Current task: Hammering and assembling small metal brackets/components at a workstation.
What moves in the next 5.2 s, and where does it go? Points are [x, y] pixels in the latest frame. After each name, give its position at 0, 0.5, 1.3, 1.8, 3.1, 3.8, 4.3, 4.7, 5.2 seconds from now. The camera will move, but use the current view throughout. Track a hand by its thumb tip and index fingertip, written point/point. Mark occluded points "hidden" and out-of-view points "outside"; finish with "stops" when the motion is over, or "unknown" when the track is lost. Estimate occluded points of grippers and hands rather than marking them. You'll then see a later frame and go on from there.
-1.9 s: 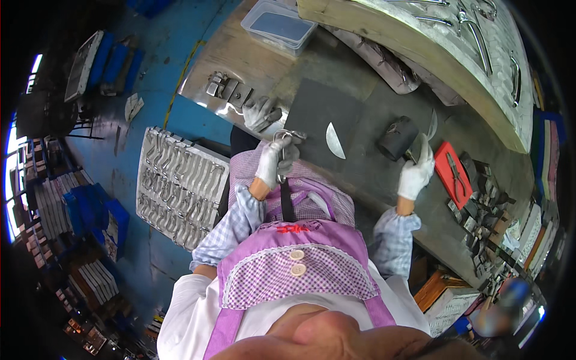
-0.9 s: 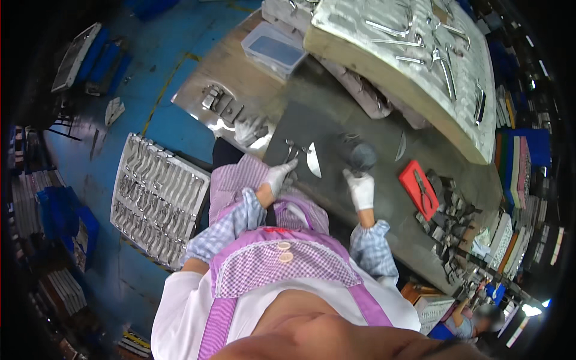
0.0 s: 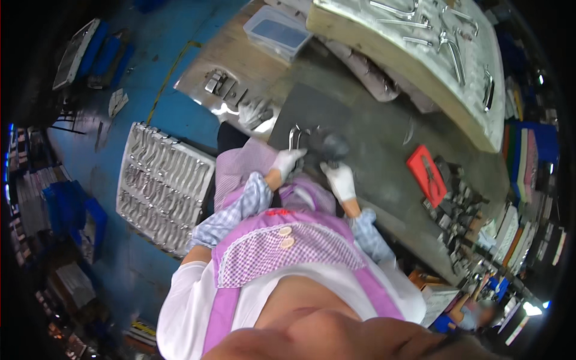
black rubber mallet: [331, 148] [368, 134] [372, 140] [372, 140] [368, 128] [377, 143] stops
half-moon metal gauge plate: [321, 143] [321, 143] [321, 137] [299, 147] [320, 147] [317, 139] [295, 149] [285, 152] [288, 136]
curved chrome bracket: [296, 138] [294, 132] [299, 144] [285, 163] [297, 135] [300, 148] [284, 165] [278, 166] [274, 158]
left hand: [305, 152]/[299, 167] [292, 146]/[279, 150] [299, 158]/[299, 144] [285, 150]/[291, 150] [292, 141]/[281, 145] [301, 151]/[299, 153] [286, 158]/[290, 148] [276, 151]/[282, 152] [274, 141]/[280, 147]
right hand: [320, 169]/[326, 171] [362, 154]/[352, 161] [314, 145]/[325, 131] [298, 159]/[303, 137] [351, 145]/[349, 146] [311, 144]/[329, 130] [295, 159]/[296, 137] [285, 162]/[288, 135] [291, 144]/[293, 122]

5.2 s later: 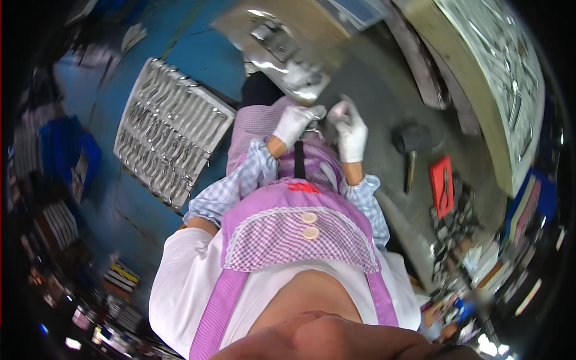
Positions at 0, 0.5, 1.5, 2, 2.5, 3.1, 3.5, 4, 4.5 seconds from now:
half-moon metal gauge plate: [337, 112] [354, 105] [353, 102] [349, 100] [359, 106] [372, 115] [372, 115] [364, 112] [358, 128]
curved chrome bracket: [312, 128] [196, 110] hidden hidden hidden hidden hidden hidden hidden
curved chrome bracket: hidden hidden hidden hidden [234, 79] [384, 72] [398, 77] stops
curved chrome bracket: hidden hidden hidden hidden [232, 98] [391, 107] [339, 118] [316, 117] [324, 130]
left hand: [318, 111]/[321, 118] [206, 106]/[202, 105] [192, 75]/[190, 81] [180, 79]/[187, 81] [222, 84]/[224, 87] [375, 56]/[363, 50] [343, 103]/[342, 103] [311, 100]/[314, 106] [329, 117]/[331, 116]
right hand: [337, 120]/[344, 98] [355, 112]/[366, 100] [354, 114]/[364, 101] [350, 111]/[359, 99] [342, 98]/[357, 78] [388, 109]/[386, 106] [357, 123]/[358, 112] [345, 118]/[358, 103] [342, 133]/[352, 113]

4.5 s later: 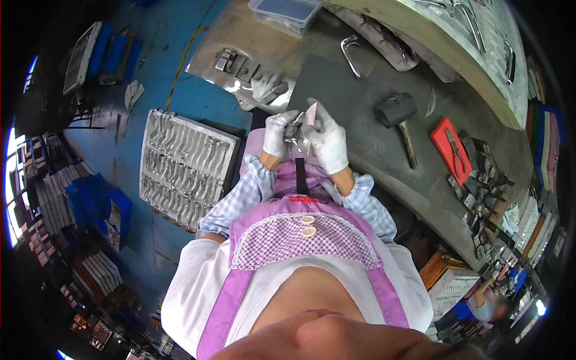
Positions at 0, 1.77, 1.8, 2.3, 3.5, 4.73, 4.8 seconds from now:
half-moon metal gauge plate: [311, 115] [322, 141] [320, 136] [307, 142] [336, 119] [341, 121] [341, 121]
curved chrome bracket: [295, 130] [303, 146] [305, 147] [299, 154] [201, 147] hidden hidden
curved chrome bracket: hidden hidden hidden hidden hidden [330, 138] [344, 134]
left hand: [294, 117]/[298, 116] [302, 126]/[311, 130] [304, 128]/[311, 132] [299, 137]/[304, 140] [205, 143]/[202, 143] [314, 128]/[317, 122] [316, 118]/[311, 109]
right hand: [306, 127]/[311, 105] [321, 139]/[327, 118] [318, 142]/[323, 120] [306, 153]/[307, 126] [340, 115]/[339, 107] [334, 137]/[323, 143] [345, 135]/[334, 139]

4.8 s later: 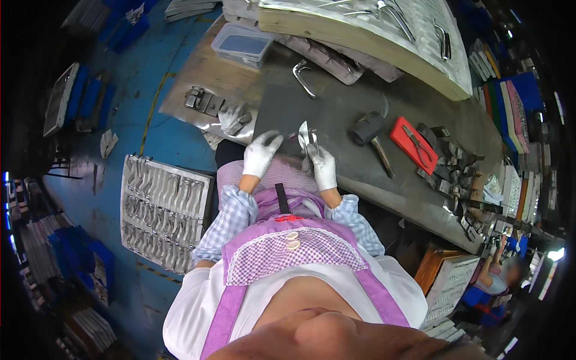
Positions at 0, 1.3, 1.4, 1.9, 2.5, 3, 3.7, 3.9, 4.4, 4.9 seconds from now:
black rubber mallet: [368, 132] [361, 133] [359, 135] [359, 135] [359, 135] [364, 141] [348, 126] [347, 132] stops
half-moon metal gauge plate: [303, 134] [303, 134] [303, 134] [285, 150] [285, 148] [301, 144] [301, 144] [299, 136] [281, 153] [279, 137]
curved chrome bracket: [307, 148] [281, 149] [286, 149] [274, 168] [274, 162] [277, 134] [282, 145] [280, 149] [272, 170] [254, 174]
left hand: [280, 139]/[275, 133] [284, 155]/[280, 153] [288, 156]/[284, 151] [268, 153]/[277, 156] [272, 147]/[278, 151] [273, 137]/[271, 140] [279, 151]/[273, 153] [280, 151]/[280, 152] [273, 161]/[276, 155] [249, 159]/[257, 168]
right hand: [308, 149]/[300, 156] [364, 148]/[368, 143] [321, 143]/[327, 133] [283, 158]/[285, 139] [281, 155]/[282, 137] [364, 154]/[371, 151] [350, 140]/[356, 133] [298, 146]/[308, 128] [282, 163]/[286, 141] [279, 148]/[280, 129]

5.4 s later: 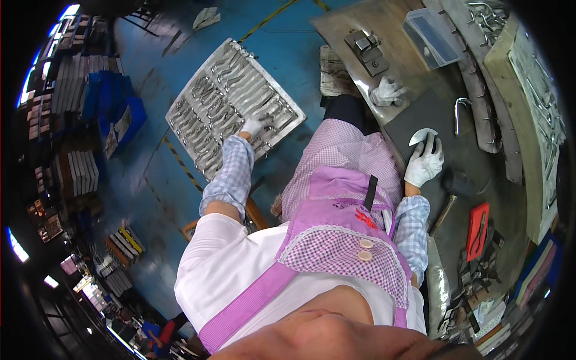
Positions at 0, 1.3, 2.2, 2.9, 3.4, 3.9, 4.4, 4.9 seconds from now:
curved chrome bracket: [266, 123] [279, 116] hidden hidden hidden hidden hidden hidden
bunch of curved chrome brackets: hidden hidden hidden hidden [258, 76] [432, 106] [427, 89] [427, 89]
curved chrome bracket: hidden hidden hidden hidden hidden [444, 105] [449, 99] [467, 133]
left hand: [272, 121]/[268, 117] [279, 132]/[284, 127] [240, 66]/[230, 75] [230, 63]/[224, 59] [256, 71]/[257, 74] [450, 94]/[446, 100] [395, 57]/[392, 52] [278, 108]/[276, 109]

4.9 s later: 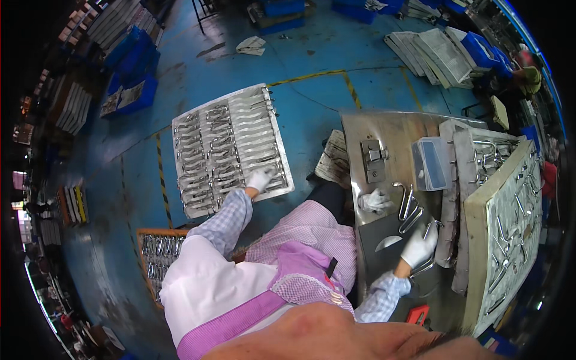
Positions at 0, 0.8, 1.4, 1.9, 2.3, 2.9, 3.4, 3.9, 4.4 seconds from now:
curved chrome bracket: [428, 247] [423, 265] stops
curved chrome bracket: hidden hidden [262, 103] [264, 100] [252, 105] [343, 243] [409, 279] [421, 263] [416, 262]
curved chrome bracket: hidden hidden hidden hidden hidden [365, 251] [418, 307] [428, 283] [428, 291]
curved chrome bracket: hidden hidden hidden hidden hidden hidden [418, 312] [420, 291] [375, 269]
left hand: [275, 172]/[272, 172] [274, 109]/[265, 106] [265, 107]/[263, 111] [269, 98]/[265, 101] [257, 97]/[254, 101] [361, 236]/[360, 234] [427, 265]/[419, 269] [415, 267]/[417, 264] [378, 278]/[376, 273]
right hand: [424, 227]/[433, 220] [375, 182]/[375, 174] [377, 183]/[376, 175] [376, 183]/[375, 176] [371, 181]/[373, 173] [364, 253]/[359, 233] [415, 297]/[414, 290] [417, 291]/[418, 291] [377, 281]/[388, 277]

